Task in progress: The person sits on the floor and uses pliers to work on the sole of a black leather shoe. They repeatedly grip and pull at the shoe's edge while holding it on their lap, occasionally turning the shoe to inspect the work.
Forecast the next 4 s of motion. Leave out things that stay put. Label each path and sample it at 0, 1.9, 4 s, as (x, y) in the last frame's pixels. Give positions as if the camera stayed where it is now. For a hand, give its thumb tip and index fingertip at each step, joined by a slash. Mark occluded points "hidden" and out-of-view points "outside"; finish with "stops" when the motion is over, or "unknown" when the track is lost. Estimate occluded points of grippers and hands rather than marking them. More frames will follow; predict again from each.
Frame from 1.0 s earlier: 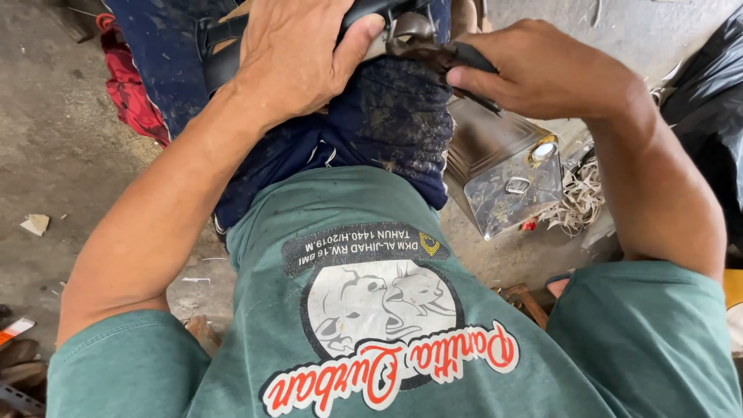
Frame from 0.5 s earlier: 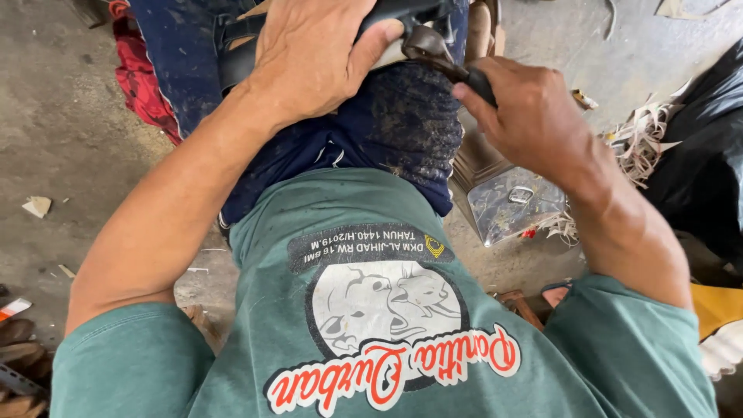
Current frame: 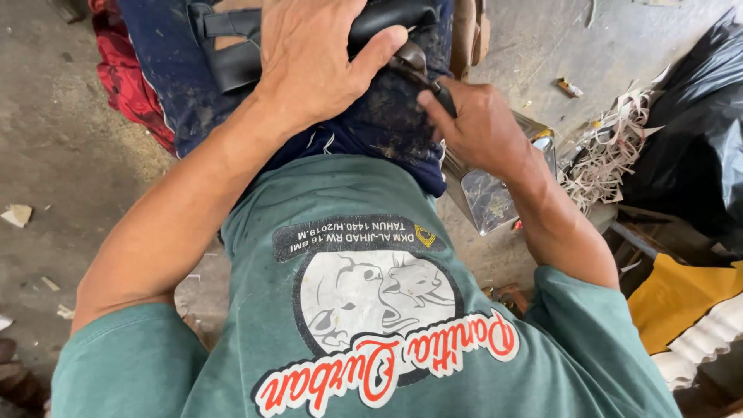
black leather shoe on wooden last: (313, 37) (328, 29) (303, 23)
black-handled metal pliers: (426, 81) (399, 155) (399, 155)
hammer with wooden handle: hidden outside (495, 16)
left hand: (395, 31)/(368, 3) (389, 25)/outside (403, 27)/outside
right hand: (420, 98)/(434, 115) (430, 14)/(431, 13) (454, 36)/(469, 42)

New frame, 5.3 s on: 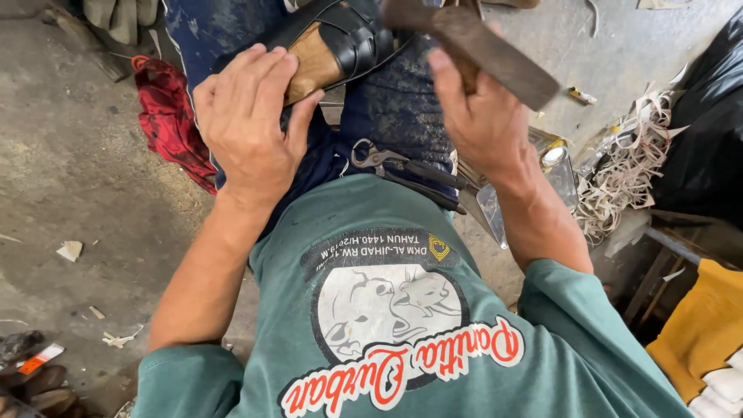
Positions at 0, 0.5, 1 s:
black leather shoe on wooden last: (316, 56) (323, 44) (284, 44)
left hand: (314, 85)/(290, 58) (345, 123)/(341, 116) (218, 33)/outside

